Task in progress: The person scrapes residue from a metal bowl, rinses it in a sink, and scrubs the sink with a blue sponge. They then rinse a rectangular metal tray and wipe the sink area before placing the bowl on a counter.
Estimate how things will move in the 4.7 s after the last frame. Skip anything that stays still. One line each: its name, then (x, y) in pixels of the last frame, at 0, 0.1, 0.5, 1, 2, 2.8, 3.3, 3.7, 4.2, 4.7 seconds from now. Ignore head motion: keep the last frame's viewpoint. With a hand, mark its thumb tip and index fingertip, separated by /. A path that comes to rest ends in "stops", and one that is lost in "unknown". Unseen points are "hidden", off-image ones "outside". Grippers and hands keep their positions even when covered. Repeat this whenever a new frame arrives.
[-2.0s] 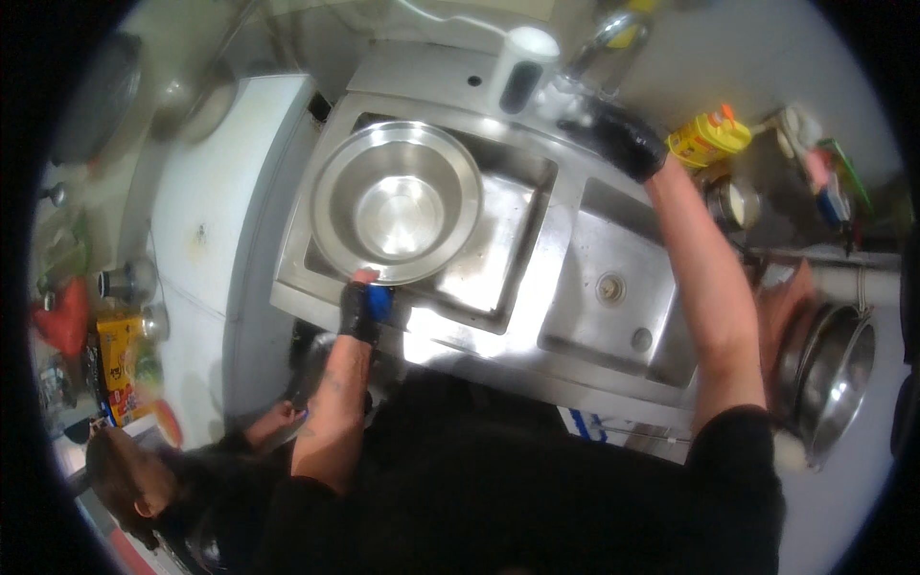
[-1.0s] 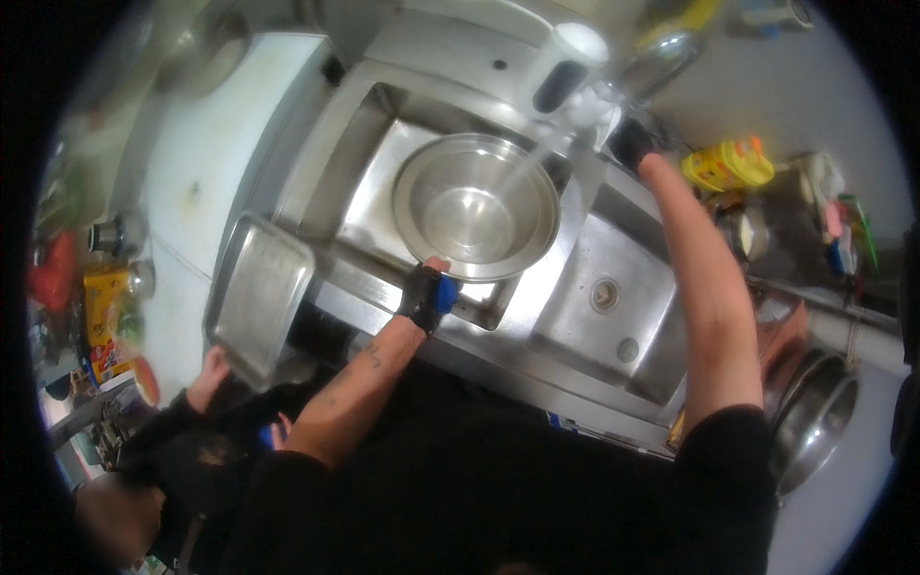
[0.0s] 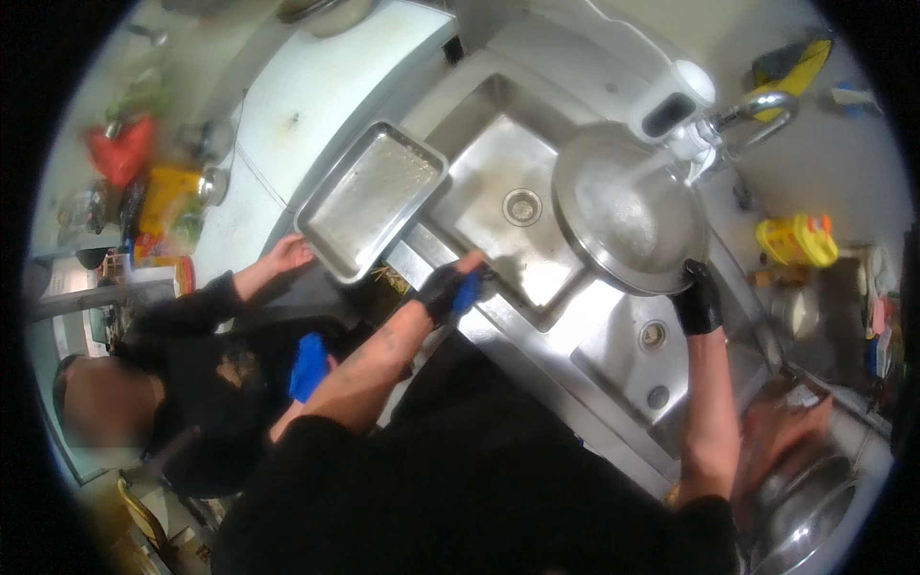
round steel bowl: (630, 210) (636, 208) (637, 215) (634, 213) (633, 224) (586, 210) (584, 216) (577, 211) (560, 201) (553, 199)
rectangular metal tray: (371, 201) (371, 201) (375, 191) (442, 175) (539, 190) stops
small blue scrubbing cloth: (466, 293) (421, 303) (360, 289) (374, 263) (456, 218) (507, 282) (500, 278) (499, 274) (491, 271) (485, 269)
left hand: (475, 251)/(492, 268) (412, 259)/(442, 276) (350, 261)/(364, 263) (373, 234)/(372, 239) (475, 210)/(481, 206) (524, 253)/(515, 257) (518, 252)/(512, 259) (515, 247)/(511, 252) (506, 248)/(501, 251) (498, 243)/(493, 249)
right hand: (691, 262)/(681, 252) (689, 265)/(681, 256) (694, 272)/(688, 266) (683, 279)/(675, 271) (677, 297)/(673, 292) (630, 267)/(624, 268) (658, 272)/(634, 267) (660, 280)/(649, 272) (691, 188)/(690, 173) (691, 189)/(694, 174)

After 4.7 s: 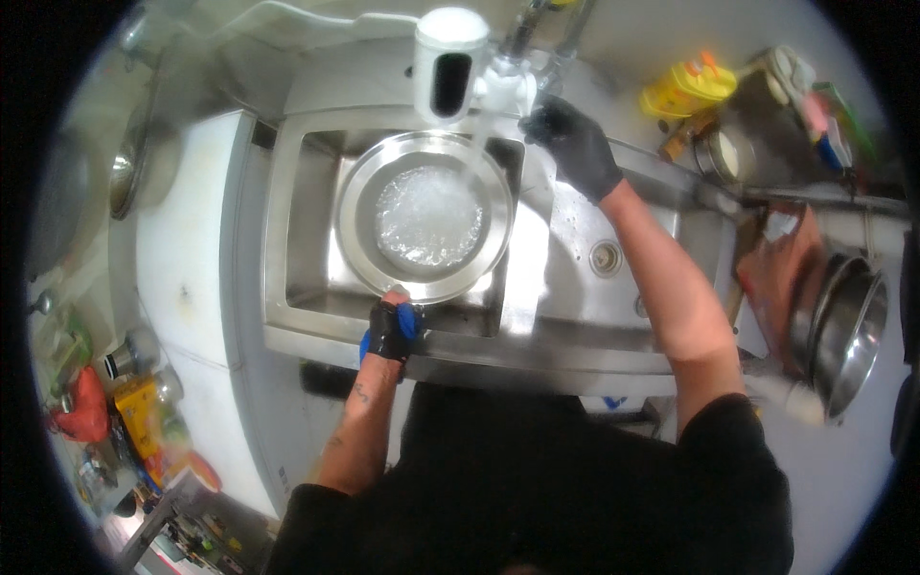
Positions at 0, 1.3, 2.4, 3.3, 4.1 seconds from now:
round steel bowl: (423, 217) (439, 217) (438, 207) (250, 230) (245, 229)
small blue scrubbing cloth: (407, 321) (415, 317) (425, 308) (287, 308) (292, 327)
faucet lever handle: (529, 98) (531, 99) (561, 103) (541, 75) hidden
left hand: (401, 291)/(402, 298) (411, 289)/(413, 293) (421, 282)/(423, 283) (273, 287)/(279, 283) (298, 335)/(276, 315)
right hand: (537, 126)/(533, 107) (548, 138)/(544, 126) (525, 76)/(529, 70) (563, 88)/(562, 81) (543, 125)/(544, 117)

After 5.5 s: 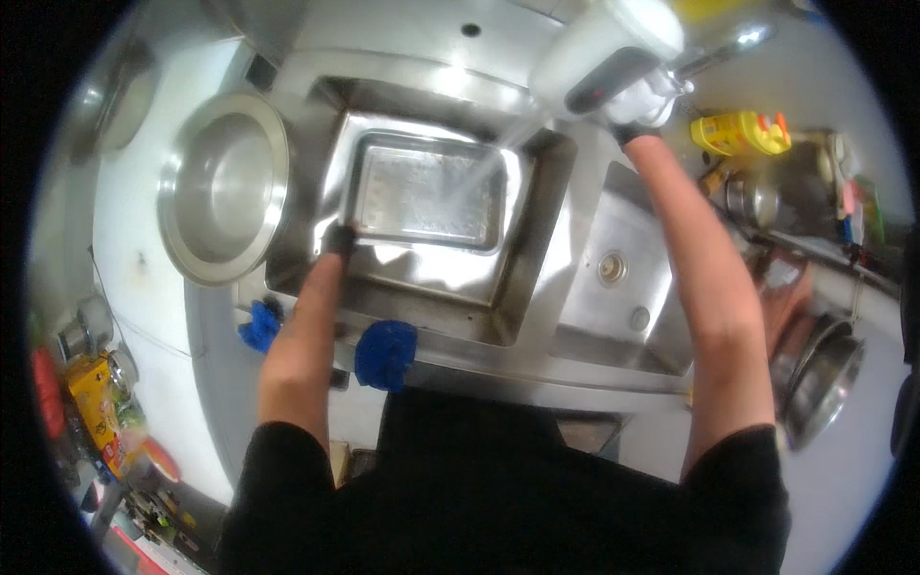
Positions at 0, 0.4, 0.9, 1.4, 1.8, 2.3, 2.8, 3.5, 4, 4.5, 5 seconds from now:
rectangular metal tray: (427, 193) (431, 201) (451, 192) (422, 188) (426, 205) (436, 199) (432, 194) (411, 218) (447, 264) (462, 268) (453, 245)
dark steel wool scrubber: hidden hidden hidden hidden (467, 153) (420, 245) (460, 256) (480, 252) (416, 203) (438, 207) (660, 99)
left hand: (354, 220)/(353, 228) (353, 260)/(353, 259) (378, 245)/(375, 239) (350, 242)/(352, 254) (352, 246)/(354, 248) (349, 222)/(355, 234) (339, 204)/(344, 221) (375, 247)/(376, 257) (383, 273)/(386, 281) (379, 274)/(383, 275) (385, 256)/(390, 250)
right hand: (608, 77)/(609, 67) (685, 109)/(689, 101) (766, 107)/(758, 117) (735, 123)/(730, 119) (488, 147)/(473, 143) (411, 253)/(410, 250) (449, 266)/(442, 250) (471, 263)/(470, 254) (409, 221)/(399, 204) (424, 207)/(420, 205) (654, 105)/(658, 84)

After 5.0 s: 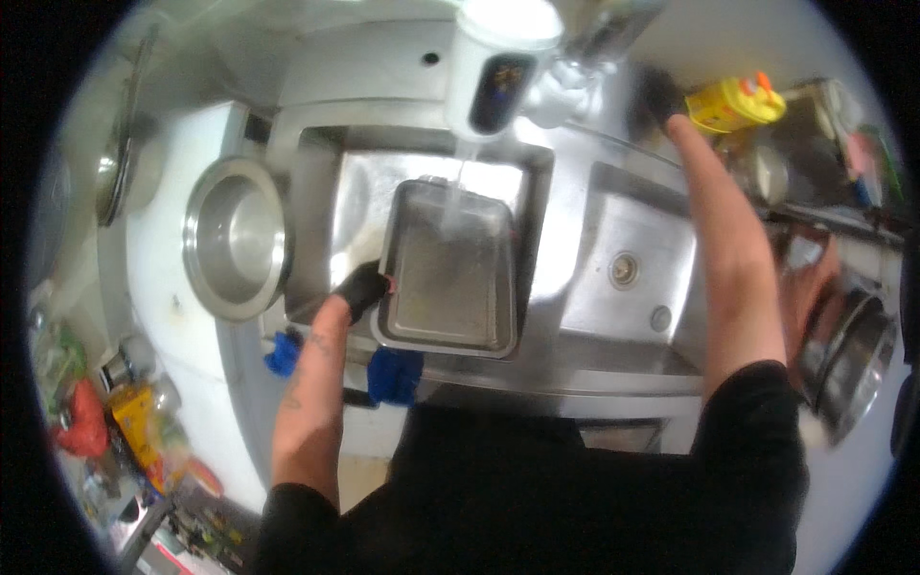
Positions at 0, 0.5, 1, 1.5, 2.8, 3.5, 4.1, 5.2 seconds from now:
rectangular metal tray: (447, 269) (454, 271) (428, 272) (435, 283) (433, 243) (408, 248) (430, 247) (449, 279)
dark steel wool scrubber: (643, 86) (420, 242) (459, 213) (418, 174) (381, 261) (478, 243) (608, 126) hidden
left hand: (391, 284)/(396, 277) (390, 294)/(398, 278) (375, 285)/(374, 264) (384, 300)/(380, 265) (385, 282)/(388, 262) (370, 275)/(364, 261) (412, 288)/(414, 290) (405, 308)/(410, 309)
right hand: (638, 94)/(638, 71) (419, 237)/(415, 229) (452, 222)/(454, 214) (424, 171)/(416, 168) (371, 285)/(370, 259) (472, 261)/(471, 255) (601, 133)/(593, 117) (561, 156)/(564, 147)

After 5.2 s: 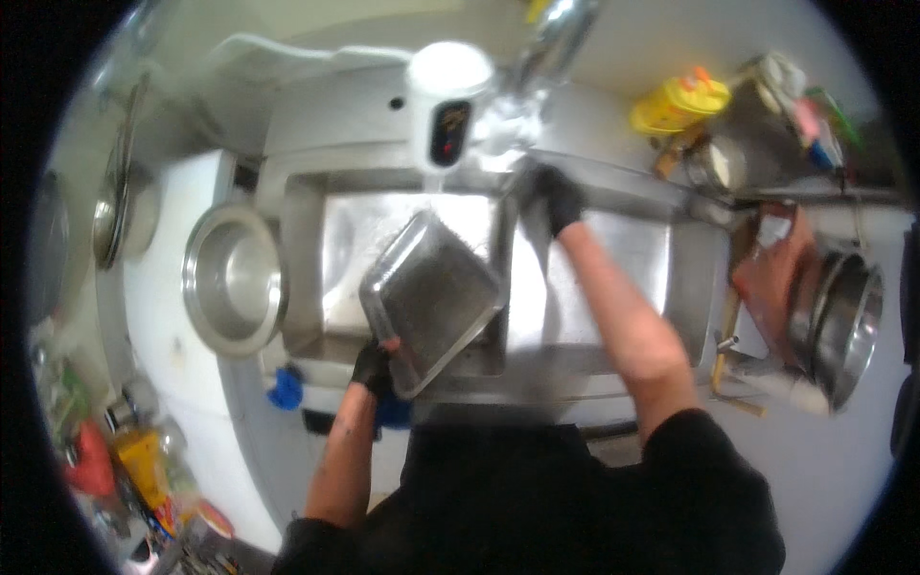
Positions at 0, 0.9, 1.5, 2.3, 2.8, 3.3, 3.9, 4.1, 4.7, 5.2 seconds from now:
rectangular metal tray: (431, 303) (375, 231) (305, 264) (207, 333) (224, 435) (221, 449) stops
larger blue cloth: (392, 413) (392, 413) (392, 413) (380, 424) (400, 352) (528, 169) (464, 222) (441, 243) (419, 237) (428, 245)
faucet lever handle: (532, 132) (534, 113) (528, 120) stops
left hand: (395, 337)/(400, 339) (369, 279)/(365, 275) (303, 330)/(296, 326) (219, 382)/(222, 369) (240, 441)/(242, 429) (248, 442)/(253, 426) (409, 232)/(408, 220) (429, 213)/(429, 198) (398, 211)/(408, 212) (441, 232)/(436, 227)
right hand: (524, 179)/(527, 170) (538, 120)/(536, 117) (505, 102)/(496, 89) (376, 412)/(365, 396) (421, 354)/(408, 327) (500, 127)/(504, 107) (463, 190)/(456, 190) (449, 200)/(437, 205) (439, 229)/(433, 233) (440, 215)/(428, 212)

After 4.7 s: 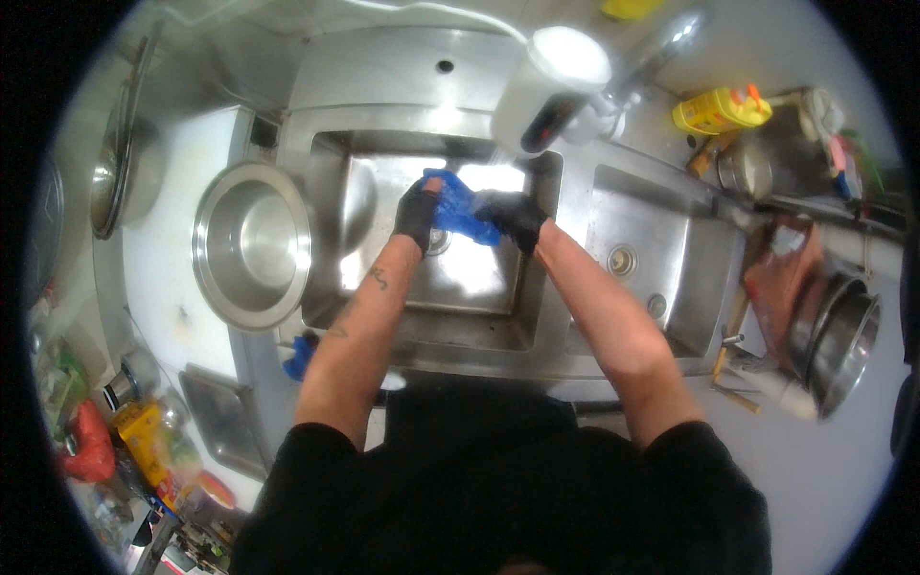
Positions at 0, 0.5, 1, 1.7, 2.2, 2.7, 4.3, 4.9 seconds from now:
larger blue cloth: (460, 208) (469, 217) (474, 217) (474, 212) (458, 214) (475, 226) (445, 225) (415, 242)
faucet lever handle: (618, 121) (618, 121) (618, 121) (618, 121) (618, 121) (618, 121) (601, 121) (606, 102)
left hand: (437, 179)/(444, 180) (481, 204)/(473, 197) (483, 214)/(477, 202) (472, 218)/(471, 193) (446, 205)/(455, 199) (456, 205)/(461, 197) (450, 216)/(459, 206) (408, 214)/(414, 207)
right hand: (481, 202)/(472, 204) (482, 187)/(469, 182) (476, 197)/(463, 191) (474, 199)/(461, 191) (479, 199)/(466, 195) (476, 216)/(462, 212) (535, 126)/(539, 113) (475, 194)/(461, 197)

